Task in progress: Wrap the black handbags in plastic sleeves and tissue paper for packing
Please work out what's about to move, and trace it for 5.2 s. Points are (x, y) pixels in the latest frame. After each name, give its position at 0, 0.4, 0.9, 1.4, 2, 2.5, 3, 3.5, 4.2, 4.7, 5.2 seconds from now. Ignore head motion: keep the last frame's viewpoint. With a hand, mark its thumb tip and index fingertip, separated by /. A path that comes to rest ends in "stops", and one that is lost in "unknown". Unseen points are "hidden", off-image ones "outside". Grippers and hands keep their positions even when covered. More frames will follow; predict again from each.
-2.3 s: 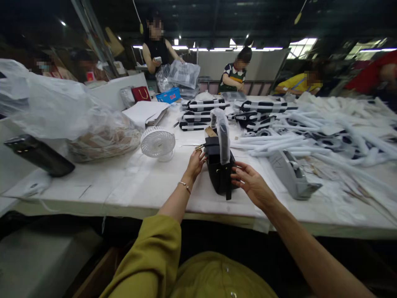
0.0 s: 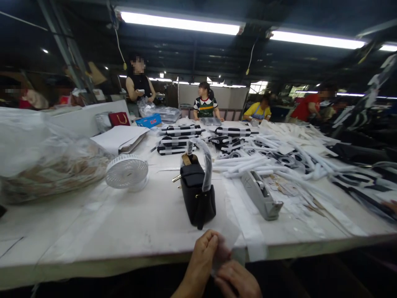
black handbag: (198, 194) (198, 194) (198, 194) (198, 194) (196, 190) (196, 191) (198, 190) (197, 187) (189, 187) (185, 182) (184, 184)
clear plastic strap sleeve: (223, 244) (208, 261) (206, 260) (177, 277) (179, 247) (184, 245) (197, 240) (202, 215) (187, 201) (182, 203) (174, 221)
left hand: (219, 233)/(223, 241) (214, 234)/(213, 237) (211, 251)/(207, 254) (188, 238)/(188, 246) (179, 246)/(183, 248) (184, 244)/(188, 244) (203, 235)/(199, 234) (200, 199)/(200, 206) (184, 193)/(185, 197) (177, 193)/(179, 197) (178, 195)/(178, 202)

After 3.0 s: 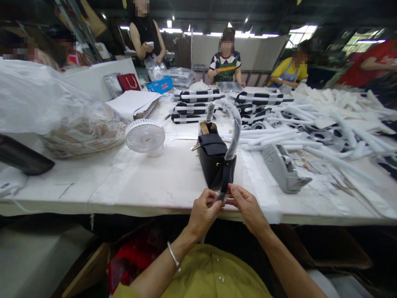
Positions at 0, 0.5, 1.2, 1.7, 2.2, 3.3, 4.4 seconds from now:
black handbag: (216, 161) (216, 158) (207, 157) (204, 152) stops
clear plastic strap sleeve: (216, 204) (222, 184) (207, 169) (202, 171) (194, 186) (193, 187) (202, 174)
left hand: (222, 200)/(218, 199) (220, 169)/(220, 175) (204, 162)/(204, 166) (196, 162)/(198, 165) (197, 163)/(196, 170) (198, 163)/(197, 169) (200, 170)/(203, 169)
right hand: (232, 187)/(223, 187) (243, 189)/(237, 190) (210, 158)/(210, 150) (207, 167)/(206, 173) (199, 164)/(202, 172) (199, 164)/(203, 171) (199, 163)/(205, 171)

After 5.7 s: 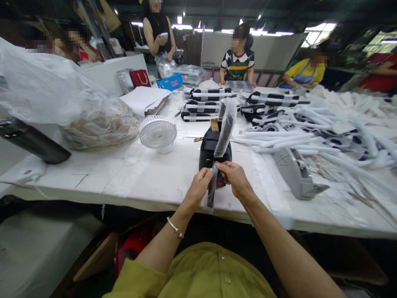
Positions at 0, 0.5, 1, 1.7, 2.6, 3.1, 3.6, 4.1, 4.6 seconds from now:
clear plastic strap sleeve: (212, 189) (215, 181) (215, 180) (216, 178) (213, 182) (211, 182) (212, 197) (219, 209) (215, 203)
piece of clear tape: hidden hidden hidden (318, 179) (255, 172) (214, 168) (214, 172) (218, 174) (217, 173)
left hand: (214, 168)/(213, 174) (222, 167)/(216, 174) (221, 168)/(215, 173) (222, 168)/(215, 172) (217, 169)/(216, 175) (216, 172)/(214, 181) (214, 171)/(215, 178) (219, 173)/(220, 182) (218, 174)/(219, 183)
right hand: (215, 163)/(222, 171) (247, 161)/(241, 167) (319, 177)/(317, 182) (316, 173)/(317, 178) unknown

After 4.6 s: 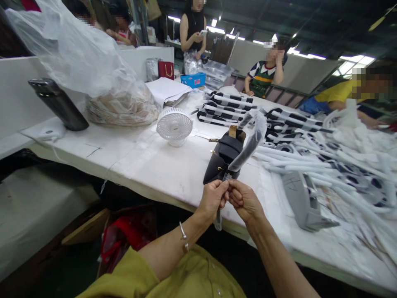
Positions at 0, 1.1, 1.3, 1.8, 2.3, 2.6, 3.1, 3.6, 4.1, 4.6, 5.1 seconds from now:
black handbag: (224, 161) (222, 158) (222, 158) (224, 160) (225, 161) (226, 161) (225, 161) (226, 161) (227, 160) (234, 168) (225, 188)
clear plastic strap sleeve: (220, 209) (215, 205) (215, 203) (216, 196) (217, 198) (218, 195) (217, 197) (218, 199) (226, 197) (247, 202) (267, 211)
left hand: (229, 180)/(227, 190) (225, 182)/(226, 188) (225, 181)/(225, 186) (225, 187)/(226, 194) (208, 225)/(206, 212) (210, 212)/(213, 213) (210, 191)/(216, 199) (211, 223)/(210, 237) (217, 195)/(219, 174) (220, 197)/(227, 183) (210, 183)/(209, 182)
right hand: (228, 181)/(232, 190) (228, 178)/(223, 181) (236, 188)/(224, 179) (226, 175)/(219, 186) (227, 170)/(222, 177) (226, 171)/(222, 177) (225, 171)/(221, 178) (228, 173)/(221, 179) (230, 178)/(247, 169) (245, 174)/(252, 173) (249, 177)/(256, 169)

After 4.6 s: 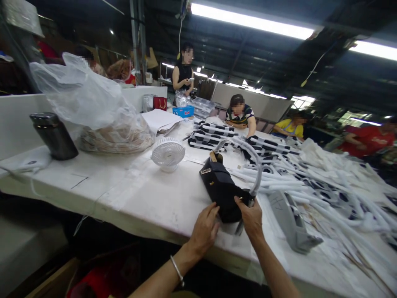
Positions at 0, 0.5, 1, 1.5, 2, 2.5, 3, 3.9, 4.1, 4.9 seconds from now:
black handbag: (225, 190) (219, 213) (216, 211) (214, 209) (215, 210) (218, 207) (215, 200) (213, 205) stops
clear plastic strap sleeve: (241, 225) (258, 221) stops
left hand: (215, 223)/(220, 206) (204, 208)/(203, 207) (199, 186)/(202, 185) (195, 177)/(193, 177) (204, 209)/(204, 198) (208, 224)/(208, 206) (206, 213)/(202, 211) (207, 234)/(210, 212) (214, 210)/(211, 209) (218, 208)/(214, 207)
right hand: (235, 195)/(241, 195) (240, 199)/(244, 190) (209, 217)/(205, 209) (211, 213)/(207, 205) (214, 212)/(211, 200) (217, 235)/(217, 210) (225, 215)/(219, 212) (218, 216)/(217, 201) stops

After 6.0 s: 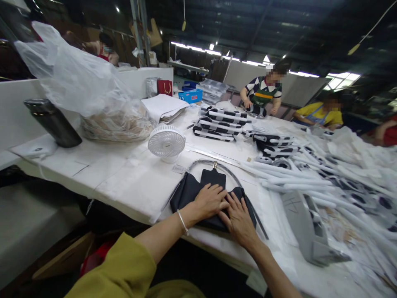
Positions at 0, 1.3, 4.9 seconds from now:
black handbag: (212, 200) (212, 202) (203, 205)
left hand: (231, 203)/(230, 196) (225, 206)/(227, 194) (203, 192)/(205, 186)
right hand: (219, 213)/(220, 199) (221, 212)/(221, 199) (212, 210)/(212, 192)

